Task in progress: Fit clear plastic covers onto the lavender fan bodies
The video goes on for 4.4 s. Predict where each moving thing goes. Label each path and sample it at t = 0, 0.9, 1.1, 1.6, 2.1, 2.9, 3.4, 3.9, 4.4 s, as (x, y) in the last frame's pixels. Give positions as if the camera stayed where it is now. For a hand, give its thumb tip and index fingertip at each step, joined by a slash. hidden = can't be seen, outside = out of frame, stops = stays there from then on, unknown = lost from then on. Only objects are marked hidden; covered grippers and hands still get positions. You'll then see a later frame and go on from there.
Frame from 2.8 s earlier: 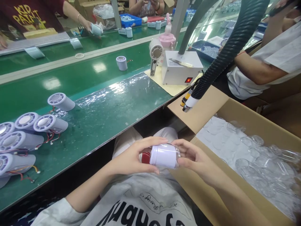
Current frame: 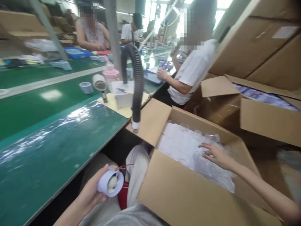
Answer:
lavender fan body: (111, 182) (112, 181) (115, 184) (117, 181) (117, 185) (118, 188) (119, 187) (116, 185) (119, 189)
clear plastic cover: hidden (127, 178) (127, 179) (127, 178) (126, 180) (127, 185) (127, 184) (122, 183) (123, 187)
left hand: (113, 166)/(117, 169) (111, 202)/(110, 172) (111, 208)/(115, 173) (105, 204)/(111, 169) (103, 217)/(111, 173) (105, 221)/(110, 177) (106, 216)/(110, 178) (102, 206)/(108, 174) (100, 222)/(108, 172)
right hand: (199, 144)/(206, 152) (113, 181)/(117, 192) (114, 176)/(122, 184) (118, 196)/(113, 178) (116, 195)/(113, 176) (117, 174)/(120, 184) (124, 169)/(114, 199) (126, 181)/(122, 165) (115, 202)/(110, 177)

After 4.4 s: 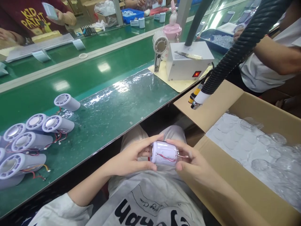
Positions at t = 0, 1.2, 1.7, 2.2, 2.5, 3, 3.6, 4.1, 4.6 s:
lavender fan body: (164, 154) hidden (97, 68) stops
lavender fan body: (67, 102) (67, 102) (58, 101) (144, 144) (154, 144) (162, 147) (163, 151) (164, 153) (166, 153)
clear plastic cover: (169, 154) hidden (98, 70) stops
clear plastic cover: hidden hidden hidden (167, 135) (172, 143) (174, 148) (175, 152) (173, 152) (173, 154)

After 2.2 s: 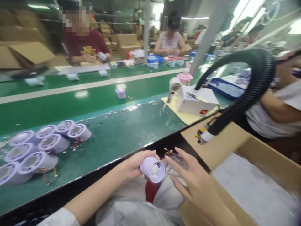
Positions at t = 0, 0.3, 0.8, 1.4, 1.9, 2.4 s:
lavender fan body: (153, 169) (163, 171) (171, 177) (171, 181) (172, 183) (174, 184)
clear plastic cover: (175, 165) (179, 175) (182, 181) (182, 185) (180, 185) (180, 187)
left hand: (157, 151)/(160, 161) (170, 175)/(170, 167) (171, 194)/(175, 165) (170, 202)/(176, 168) (168, 205)/(177, 168) (168, 206)/(180, 171)
right hand: (176, 173)/(167, 158) (174, 179)/(173, 180) (183, 174)/(183, 178) (180, 196)/(177, 174) (183, 186)/(177, 173) (184, 170)/(177, 189)

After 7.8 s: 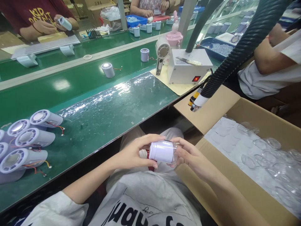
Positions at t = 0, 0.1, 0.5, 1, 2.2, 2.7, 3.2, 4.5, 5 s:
lavender fan body: (161, 151) (161, 151) (162, 152) (160, 150) (90, 78) (114, 67) stops
lavender fan body: hidden hidden (71, 108) (71, 108) (71, 108) (61, 108) (119, 122) (157, 147) (158, 143)
clear plastic cover: (170, 153) (170, 153) (170, 153) (166, 151) (92, 80) (115, 68) stops
clear plastic cover: hidden hidden hidden hidden hidden hidden (178, 142) (170, 150) (169, 146)
left hand: (158, 169)/(166, 138) (158, 169)/(166, 138) (158, 171)/(167, 139) (160, 161)/(163, 137) (104, 72)/(100, 71) (79, 101)/(69, 110) (119, 112)/(132, 120) (160, 163)/(164, 139) (160, 153)/(161, 132)
right hand: (173, 146)/(167, 145) (173, 145)/(167, 146) (173, 137)/(167, 156) (170, 164)/(168, 143) unknown

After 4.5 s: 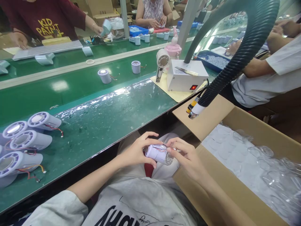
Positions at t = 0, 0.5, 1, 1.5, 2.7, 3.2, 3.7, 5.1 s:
lavender fan body: (157, 153) (158, 149) (160, 155) (161, 157) (177, 129) (178, 127) (168, 149) hidden
clear plastic cover: (168, 156) (168, 152) (171, 157) (169, 158) (179, 133) (178, 131) (171, 152) hidden
left hand: (159, 170)/(163, 145) (159, 159)/(160, 138) (159, 173)/(164, 142) (158, 176)/(166, 145) (183, 133)/(186, 115) (187, 129)/(189, 117) (176, 159)/(180, 135) unknown
right hand: (168, 147)/(168, 156) (166, 159)/(163, 147) (170, 164)/(166, 147) (172, 159)/(168, 148) (187, 126)/(177, 129) (189, 125)/(181, 129) (193, 144)/(174, 145) unknown

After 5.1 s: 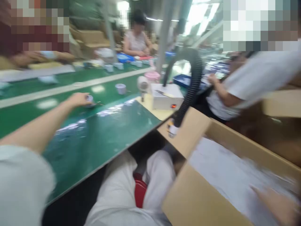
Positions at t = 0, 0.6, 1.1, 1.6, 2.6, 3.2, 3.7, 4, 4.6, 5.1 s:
lavender fan body: hidden hidden (119, 188) (137, 177) (163, 150) (161, 160) (152, 184) (151, 187) stops
clear plastic cover: hidden hidden (143, 165) (150, 176) (171, 156) (169, 163) (162, 186) (160, 188) stops

